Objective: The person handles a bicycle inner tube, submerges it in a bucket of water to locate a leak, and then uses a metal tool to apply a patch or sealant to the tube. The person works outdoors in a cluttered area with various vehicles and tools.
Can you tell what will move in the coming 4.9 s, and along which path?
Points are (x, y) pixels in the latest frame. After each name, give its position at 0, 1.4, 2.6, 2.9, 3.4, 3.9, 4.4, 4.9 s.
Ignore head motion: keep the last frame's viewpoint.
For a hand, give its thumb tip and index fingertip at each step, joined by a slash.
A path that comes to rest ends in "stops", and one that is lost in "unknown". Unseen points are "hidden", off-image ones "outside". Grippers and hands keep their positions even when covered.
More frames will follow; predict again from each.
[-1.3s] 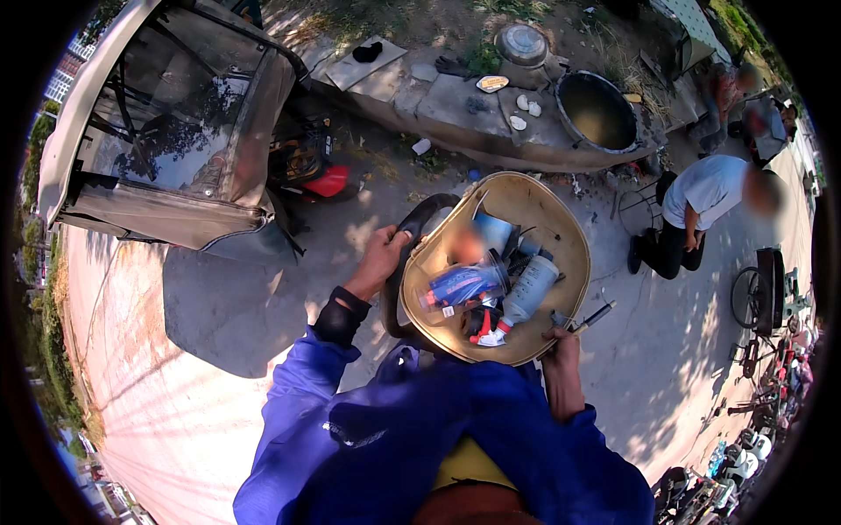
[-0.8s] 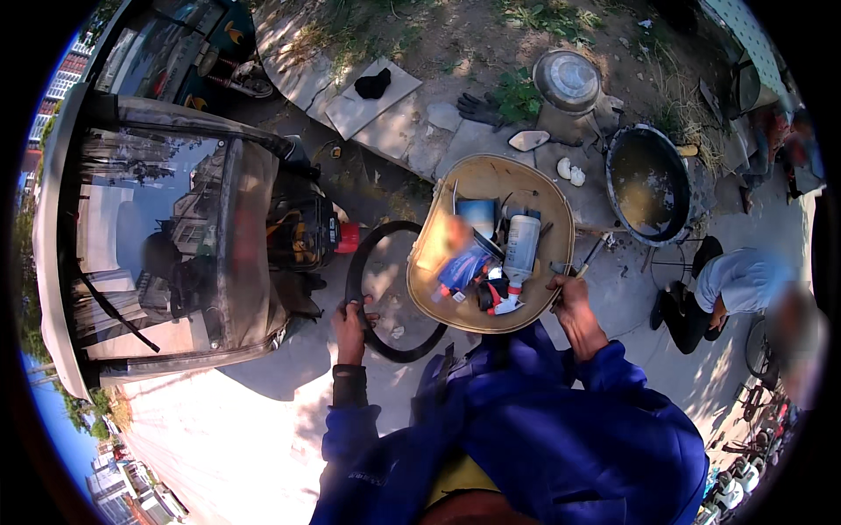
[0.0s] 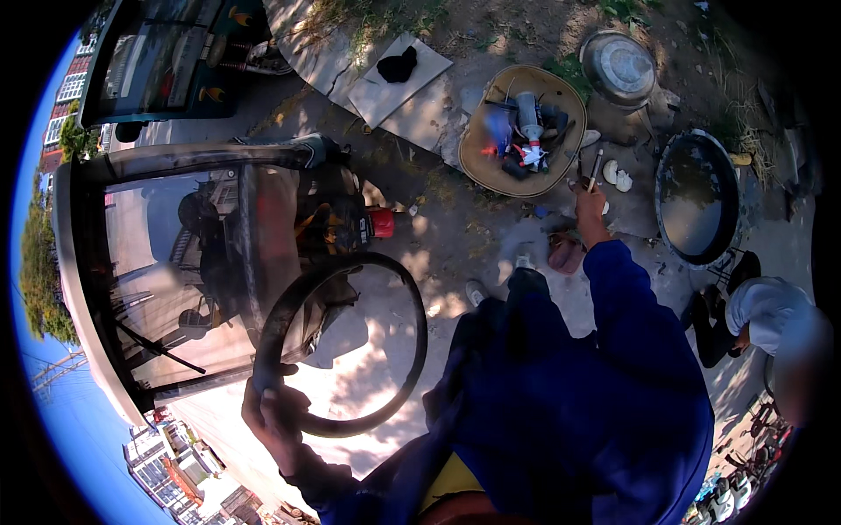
black rubber inner tube: (344, 344) (473, 95) (519, 77) (531, 81) (519, 96) (489, 121) (514, 127) (512, 123)
wooden-handled metal rasp: (594, 173) (526, 15) outside outside (554, 17) (625, 99) (536, 107) (532, 60)
left hand: (265, 396)/(283, 376) (417, 90)/(457, 91) (481, 82)/(482, 74) (485, 79)/(495, 75) (499, 95)/(511, 72) (481, 65)/(487, 57) (510, 72)/(515, 60) (510, 63)/(522, 54)
right hand: (573, 179)/(579, 181) (499, 13)/(481, 36) outside outside/(541, 10) (513, 9)/(508, 37) (578, 153)/(605, 96) (521, 192)/(549, 119) (536, 151)/(566, 68)

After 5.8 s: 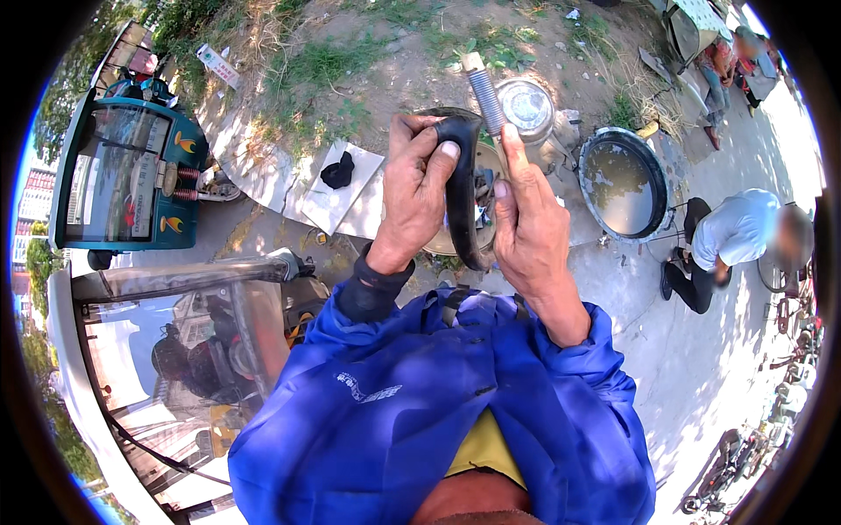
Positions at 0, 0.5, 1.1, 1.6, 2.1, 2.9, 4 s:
black rubber inner tube: (464, 184) (472, 188) (465, 195) (470, 197) (475, 185) (504, 159) (434, 118)
wooden-handled metal rasp: (494, 125) (483, 168) (471, 139) (530, 109) (499, 88) (579, 43) (461, 47)
left hand: (452, 148)/(459, 134) (460, 155)/(464, 143) (451, 160)/(455, 146) (454, 167)/(461, 151) (467, 175)/(477, 155) (511, 161)/(498, 140) (430, 125)/(434, 109)
right hand: (498, 197)/(506, 134) (492, 224)/(494, 165) (490, 209)/(490, 145) (511, 152)/(523, 126) (478, 102)/(481, 119) (509, 64)/(544, 49) (439, 65)/(450, 79)

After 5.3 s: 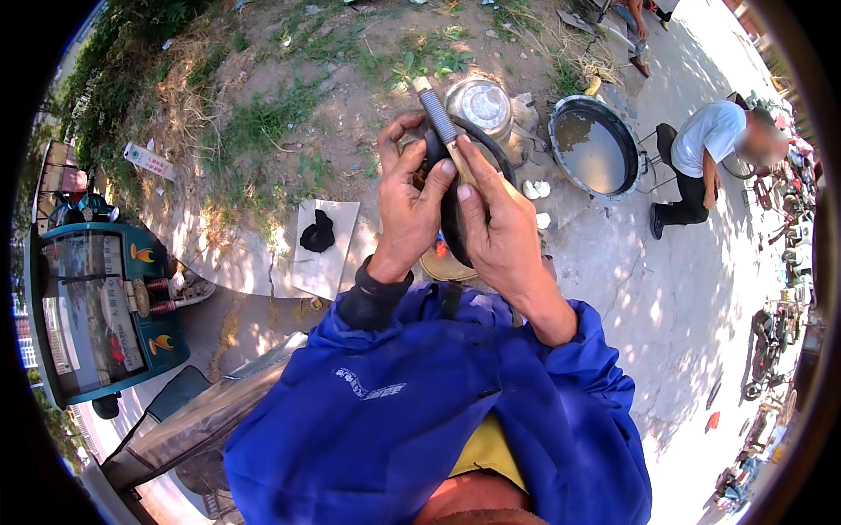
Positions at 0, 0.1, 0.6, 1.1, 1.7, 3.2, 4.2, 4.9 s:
black rubber inner tube: (463, 186) (450, 189) (462, 182) (466, 183) (467, 188) (462, 196) (450, 199) (477, 203)
wooden-handled metal rasp: (451, 142) (469, 121) (456, 177) (456, 149) (464, 167) (449, 149) (524, 243) (545, 281)
left hand: (450, 160)/(448, 144) (452, 161)/(448, 143) (442, 160)/(440, 140) (450, 157)/(449, 141) (448, 159)/(445, 137) (448, 163)/(444, 141) (395, 182)/(397, 173) (402, 200)/(396, 184)
right hand: (471, 192)/(472, 139) (483, 186)/(485, 133) (472, 222)/(470, 173) (472, 198)/(470, 150) (484, 208)/(486, 157) (466, 203)/(466, 151) (520, 278)/(524, 262) (545, 315)/(552, 296)

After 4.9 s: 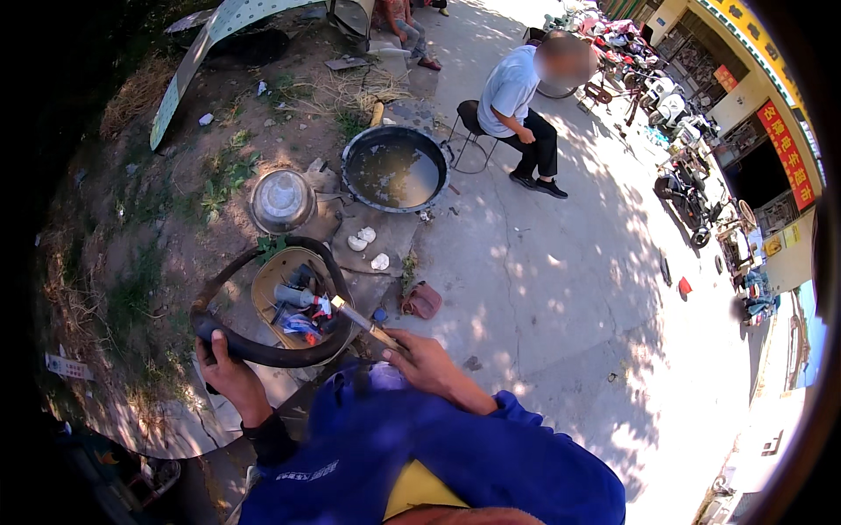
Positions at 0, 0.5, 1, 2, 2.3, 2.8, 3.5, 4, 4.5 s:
black rubber inner tube: (273, 302) (284, 296) (259, 280) (253, 278) (253, 275) (255, 285) (258, 278) (259, 277) (286, 249)
wooden-handled metal rasp: (371, 327) (404, 331) (373, 330) (360, 328) (356, 325) (358, 322) (360, 316) (375, 284) (303, 172)
left hand: (215, 333)/(211, 322) (227, 301)/(220, 291) (214, 309)/(202, 293) (211, 302)/(199, 286) (209, 303)/(195, 286) (210, 309)/(196, 295) (210, 305)/(195, 289) (221, 306)/(204, 283) (268, 309)/(257, 275)
right hand: (387, 354)/(387, 334) (416, 361)/(417, 339) (383, 359)/(387, 337) (366, 359)/(370, 338) (365, 352)/(369, 329) (369, 350)/(372, 330) (372, 345)/(374, 324) (378, 320)/(378, 305) (289, 200)/(288, 205)

